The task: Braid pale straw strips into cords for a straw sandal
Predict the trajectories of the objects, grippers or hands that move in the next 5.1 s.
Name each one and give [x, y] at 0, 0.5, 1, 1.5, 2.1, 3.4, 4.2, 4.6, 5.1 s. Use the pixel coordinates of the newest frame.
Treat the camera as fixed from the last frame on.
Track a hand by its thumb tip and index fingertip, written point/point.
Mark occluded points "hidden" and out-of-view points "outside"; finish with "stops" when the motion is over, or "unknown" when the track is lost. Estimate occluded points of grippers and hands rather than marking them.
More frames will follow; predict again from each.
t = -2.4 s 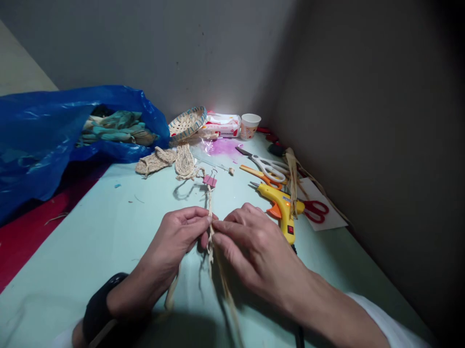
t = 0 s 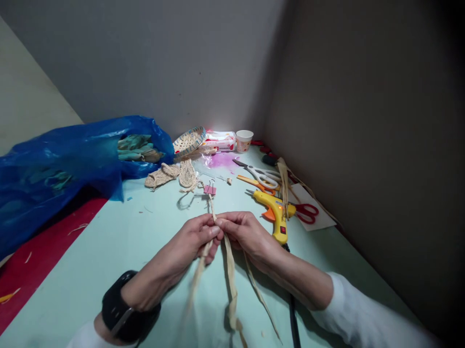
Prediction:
left hand: [225, 230]/[223, 231] [220, 226]/[213, 232] [221, 225]/[212, 235] [217, 227]/[209, 236] [219, 230]/[215, 239] [217, 232]/[215, 256] [221, 227]/[221, 235] [217, 232]/[218, 233] [219, 231]/[213, 246]
right hand: [214, 219]/[216, 234] [221, 224]/[219, 226] [223, 224]/[225, 234] [224, 243]/[220, 248] [225, 232]/[226, 242] [218, 227]/[216, 245] [216, 226]/[217, 244] [219, 234]/[215, 234] [228, 238]/[229, 246]

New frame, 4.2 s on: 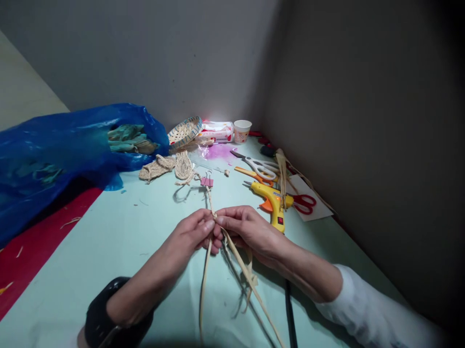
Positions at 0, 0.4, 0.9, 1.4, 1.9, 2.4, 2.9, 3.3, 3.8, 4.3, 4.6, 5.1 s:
pale straw braid with loose strips: [213, 212] [212, 216] [213, 216] [211, 214] [210, 216] [213, 216] [214, 215] [210, 218] [209, 220] [206, 223] stops
left hand: [218, 219]/[218, 227] [214, 224]/[215, 224] [216, 223]/[210, 237] [217, 222]/[207, 233] [215, 225]/[212, 238] [212, 233]/[211, 249] [215, 235]/[214, 251] [221, 226]/[215, 231] [216, 232]/[210, 249] [217, 234]/[218, 239] [215, 233]/[217, 233] [207, 233]/[210, 227]
right hand: [212, 218]/[214, 235] [215, 226]/[212, 226] [225, 229]/[226, 237] [222, 249]/[212, 251] [214, 222]/[213, 234] [216, 224]/[228, 242] [211, 225]/[209, 230] [213, 235]/[212, 246] [226, 247]/[223, 245] [208, 249]/[214, 250] [206, 232]/[210, 242] [211, 232]/[227, 247]

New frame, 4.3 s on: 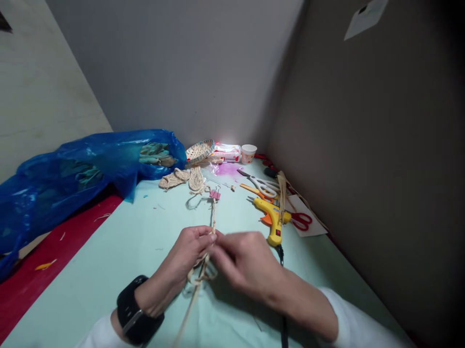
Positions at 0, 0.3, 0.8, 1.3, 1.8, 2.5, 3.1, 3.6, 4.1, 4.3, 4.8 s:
left hand: [222, 235]/[223, 241] [221, 234]/[222, 236] [214, 234]/[216, 231] [213, 249]/[218, 254] [223, 258]/[228, 262] [225, 233]/[223, 241] [219, 234]/[225, 237] [220, 237]/[221, 243] [209, 240]/[216, 239] [205, 241]/[214, 248] [215, 254]/[220, 255]
right hand: [215, 247]/[218, 251] [214, 232]/[216, 242] [217, 234]/[230, 248] [218, 234]/[230, 248] [216, 232]/[220, 248] [224, 236]/[220, 250] [220, 256]/[212, 257] [218, 229]/[218, 237] [215, 235]/[220, 255] [217, 235]/[227, 252] [217, 231]/[223, 250]

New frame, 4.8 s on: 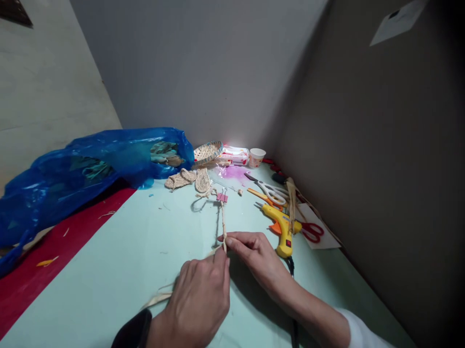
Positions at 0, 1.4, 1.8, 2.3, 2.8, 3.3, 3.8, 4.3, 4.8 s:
left hand: [223, 263]/[227, 263] [228, 250]/[218, 263] [228, 249]/[222, 258] [221, 252]/[219, 268] [223, 261]/[224, 276] [221, 241]/[222, 247] [230, 253]/[228, 253] [224, 250]/[220, 264] [229, 255]/[223, 261]
right hand: [227, 238]/[233, 259] [238, 270]/[230, 270] [225, 268]/[224, 267] [226, 248]/[236, 268] [226, 246]/[223, 263] [225, 243]/[230, 263] [229, 256]/[226, 264] [237, 276]/[234, 273] [234, 288]/[220, 280]

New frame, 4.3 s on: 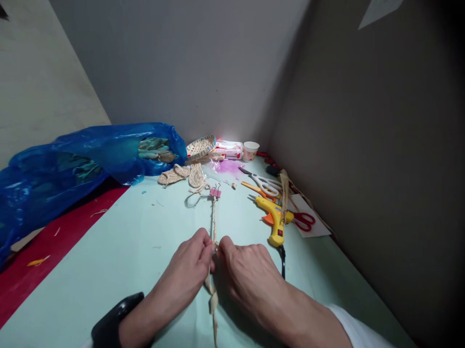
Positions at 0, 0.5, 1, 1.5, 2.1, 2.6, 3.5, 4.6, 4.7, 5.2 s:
pale straw braid with loose strips: [215, 229] [216, 231] [216, 232] [215, 233] [216, 229] [217, 230] [214, 234] [208, 229] [207, 228] [197, 217]
left hand: [216, 242]/[212, 255] [221, 246]/[215, 253] [222, 250]/[219, 247] [211, 247]/[211, 255] [218, 265]/[211, 283] [215, 269]/[216, 280] [217, 247]/[210, 258] [214, 243]/[205, 256] [214, 242]/[203, 255] [200, 231]/[189, 244]
right hand: [230, 267]/[226, 263] [226, 277]/[213, 271] [216, 244]/[218, 254] [217, 246]/[221, 264] [219, 242]/[220, 263] [217, 243]/[213, 259] [225, 258]/[223, 265] [220, 189]/[222, 193] [215, 188]/[217, 194] [213, 185]/[214, 187]

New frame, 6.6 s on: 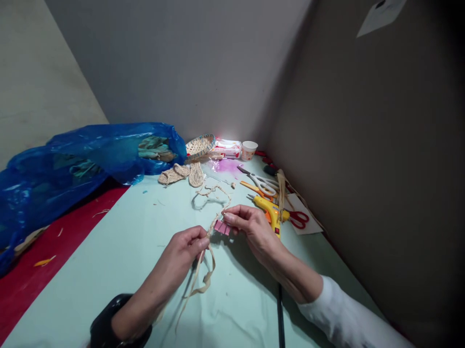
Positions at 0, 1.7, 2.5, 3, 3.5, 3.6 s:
pale straw braid with loose strips: [214, 222] [199, 191] [206, 193] stops
pink binder clip: [222, 226] [210, 192] [214, 192] stops
left hand: [211, 237]/[205, 249] [213, 203]/[212, 201] [215, 210]/[213, 215] [217, 209]/[215, 218] stops
right hand: [224, 217]/[223, 219] [210, 186]/[213, 194] [214, 204]/[213, 213] [217, 210]/[216, 214] [217, 206]/[213, 215] [218, 206]/[213, 211]

